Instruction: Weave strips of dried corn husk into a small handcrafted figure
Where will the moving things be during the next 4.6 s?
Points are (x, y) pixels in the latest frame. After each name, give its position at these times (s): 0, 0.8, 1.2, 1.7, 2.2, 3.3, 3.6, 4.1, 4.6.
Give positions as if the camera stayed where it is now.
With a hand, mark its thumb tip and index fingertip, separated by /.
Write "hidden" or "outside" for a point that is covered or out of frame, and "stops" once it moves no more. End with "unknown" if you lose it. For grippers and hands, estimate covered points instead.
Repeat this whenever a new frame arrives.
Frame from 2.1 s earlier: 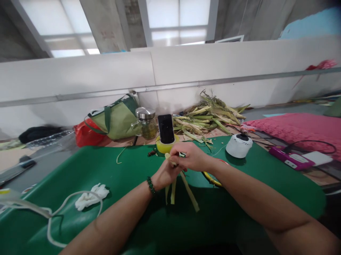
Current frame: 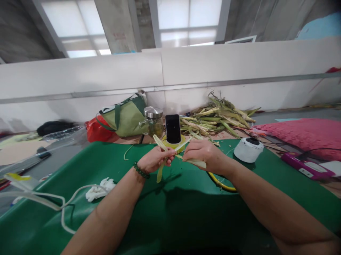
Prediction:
partly woven corn husk strips: (174, 154) (180, 157) (185, 159) (187, 166) (179, 155) (180, 161) (178, 165) (173, 152) (172, 147)
left hand: (180, 152)/(174, 155) (189, 164)/(183, 169) (194, 162)/(189, 168) (201, 172)/(196, 174) (188, 155)/(185, 157) (187, 158)/(185, 161) (186, 165)/(184, 167) (181, 153)/(179, 152) (179, 147)/(176, 148)
right hand: (185, 160)/(184, 163) (177, 157)/(179, 153) (179, 152)/(188, 157) (180, 156)/(187, 159) (180, 149)/(188, 154) (188, 157)/(188, 159) (191, 160)/(193, 162) (174, 162)/(174, 163) (173, 158)/(174, 160)

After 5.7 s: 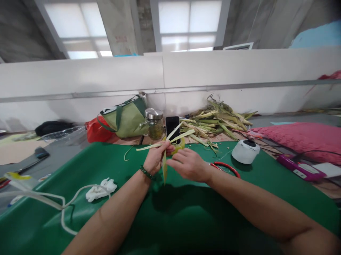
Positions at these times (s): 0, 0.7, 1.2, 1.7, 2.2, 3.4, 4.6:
partly woven corn husk strips: (166, 144) (171, 146) (171, 146) (172, 146) (171, 145) (178, 149) (179, 151)
left hand: (172, 141)/(169, 144) (175, 143)/(172, 145) (175, 143)/(171, 144) (173, 140)/(174, 142) (176, 144)/(175, 140) (185, 153)/(184, 151) (183, 153)/(185, 155)
right hand: (174, 163)/(169, 163) (170, 166)/(170, 166) (168, 169)/(170, 169) (171, 165)/(171, 164) (174, 162)/(171, 162) (179, 145)/(184, 151) (177, 148)/(178, 151)

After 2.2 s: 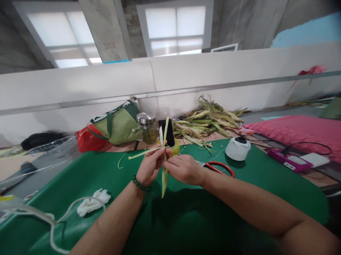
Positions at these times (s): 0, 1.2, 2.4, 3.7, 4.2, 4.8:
partly woven corn husk strips: (163, 149) (171, 152) (171, 155) (172, 164) (172, 160) (176, 164)
left hand: (168, 147)/(167, 143) (178, 156)/(177, 154) (176, 156)/(179, 157) (179, 165)/(177, 167) (183, 167)/(181, 167) (186, 171)/(184, 168)
right hand: (167, 166)/(165, 166) (171, 148)/(177, 154) (170, 151)/(171, 154) (175, 146)/(176, 136) (170, 159)/(173, 162) (171, 160)/(173, 163)

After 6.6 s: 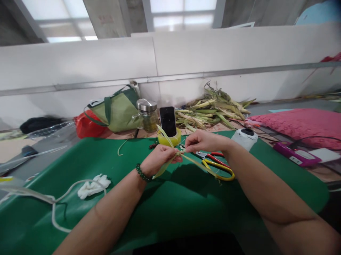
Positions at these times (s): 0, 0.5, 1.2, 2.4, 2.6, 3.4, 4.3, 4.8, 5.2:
partly woven corn husk strips: (177, 152) (175, 149) (170, 142) (167, 140) (166, 140) (164, 138) (172, 141) (165, 139) (165, 141)
right hand: (184, 152)/(189, 153) (180, 149)/(182, 150) (170, 153)/(171, 153) (169, 156)/(165, 157) (169, 157)/(165, 158) (175, 151)/(170, 155) (174, 137)/(179, 143) (176, 133)/(180, 145) (166, 152)/(174, 160)

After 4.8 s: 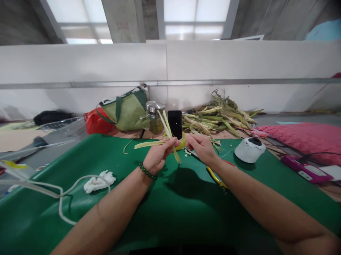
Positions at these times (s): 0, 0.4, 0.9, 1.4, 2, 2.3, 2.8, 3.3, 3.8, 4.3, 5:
partly woven corn husk strips: (173, 141) (173, 143) (173, 142) (177, 145) (185, 154) (185, 158) (184, 158) (189, 160) (186, 157) (186, 165) (184, 163)
left hand: (178, 138)/(177, 140) (180, 140)/(177, 142) (183, 142)/(180, 140) (185, 147)/(183, 149) (188, 161)/(187, 166) (192, 164)/(193, 164) (196, 166)/(197, 162) (196, 164)/(195, 166) (192, 153)/(186, 162) (194, 165)/(190, 174) (191, 151)/(188, 170)
right hand: (184, 136)/(186, 148) (173, 154)/(180, 162) (173, 153)/(179, 162) (174, 154)/(178, 158) (178, 156)/(180, 158) (177, 158)/(181, 161) (177, 155)/(184, 161) (181, 145)/(190, 153) (186, 155)/(196, 160) (194, 161)/(202, 163) (193, 163)/(200, 162)

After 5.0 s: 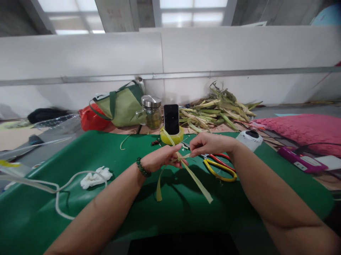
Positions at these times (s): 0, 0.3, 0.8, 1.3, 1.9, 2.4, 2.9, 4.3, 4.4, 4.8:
partly woven corn husk strips: (180, 157) (181, 161) (182, 164) (172, 142) (172, 138) (174, 141) (175, 147) (168, 147) (168, 148) (175, 135)
left hand: (186, 145)/(184, 164) (190, 160)/(188, 170) (189, 165)/(186, 175) (178, 141)/(178, 148) (177, 134)/(179, 137) (180, 140)/(179, 147) (183, 150)/(179, 155) (177, 144)/(178, 143) (177, 144)/(177, 141) (179, 143)/(178, 135)
right hand: (189, 157)/(197, 156) (191, 157)/(199, 157) (192, 159)/(200, 158) (198, 117)/(197, 119) (196, 115)/(195, 129) (180, 146)/(186, 151) (184, 147)/(188, 152) (171, 150)/(166, 154) (171, 150)/(164, 155) (180, 130)/(182, 135)

